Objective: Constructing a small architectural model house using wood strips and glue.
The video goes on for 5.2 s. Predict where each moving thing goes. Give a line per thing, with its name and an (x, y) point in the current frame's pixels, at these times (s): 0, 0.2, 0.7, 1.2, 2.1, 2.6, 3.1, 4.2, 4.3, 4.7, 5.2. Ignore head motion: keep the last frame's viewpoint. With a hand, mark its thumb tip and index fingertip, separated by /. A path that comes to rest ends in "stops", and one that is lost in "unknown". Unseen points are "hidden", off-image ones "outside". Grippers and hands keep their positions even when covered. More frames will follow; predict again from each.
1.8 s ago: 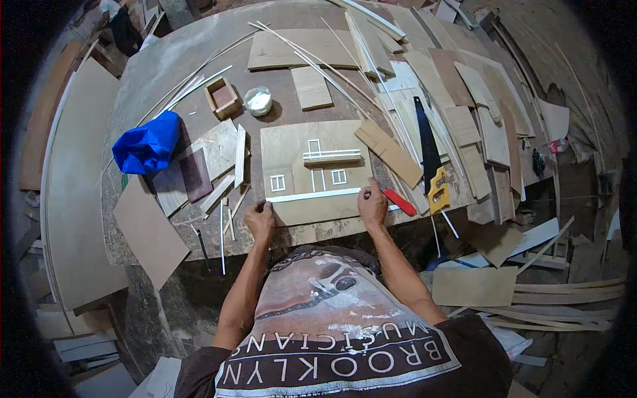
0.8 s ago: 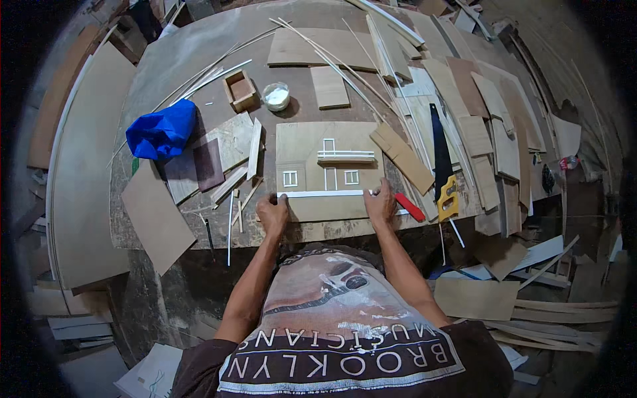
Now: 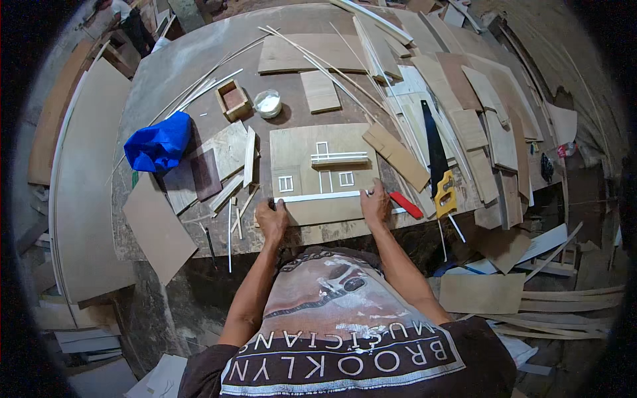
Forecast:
left hand: (280, 202)/(273, 202) (280, 201)/(273, 201) (303, 213)/(309, 198) (304, 215)/(312, 198) (300, 217)/(293, 200) (298, 214)/(292, 201) (317, 216)/(313, 203) (319, 218)/(317, 205) (321, 219)/(320, 205) (311, 220)/(311, 204) (279, 199)/(273, 197)
right hand: (362, 192)/(374, 180) (362, 192)/(374, 180) (361, 190)/(371, 177) (327, 217)/(321, 197) (368, 205)/(366, 189) (380, 201)/(379, 184) (353, 207)/(350, 194) (376, 202)/(373, 187) (373, 203)/(371, 189) (371, 200)/(373, 185) (365, 189)/(375, 176)

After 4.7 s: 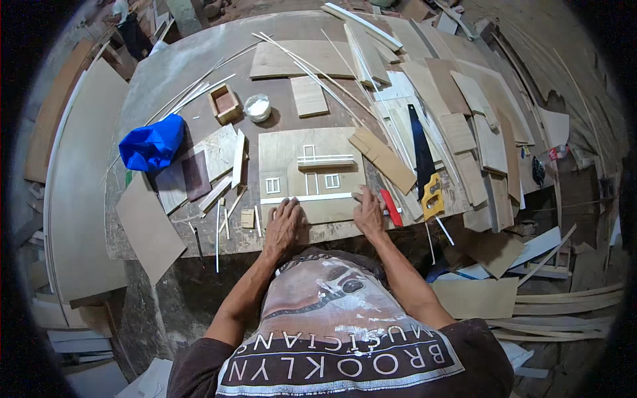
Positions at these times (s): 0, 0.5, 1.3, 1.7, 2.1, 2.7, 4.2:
left hand: (298, 222)/(298, 206) (266, 201)/(261, 198) (281, 202)/(270, 198) (293, 202)/(281, 204) (298, 203)/(295, 201) (307, 220)/(299, 199) (299, 209)/(305, 197)
right hand: (357, 203)/(359, 188) (352, 192)/(362, 180) (345, 192)/(356, 176) (327, 196)/(342, 178) (322, 195)/(324, 192) (320, 210)/(317, 202) (326, 194)/(329, 193)

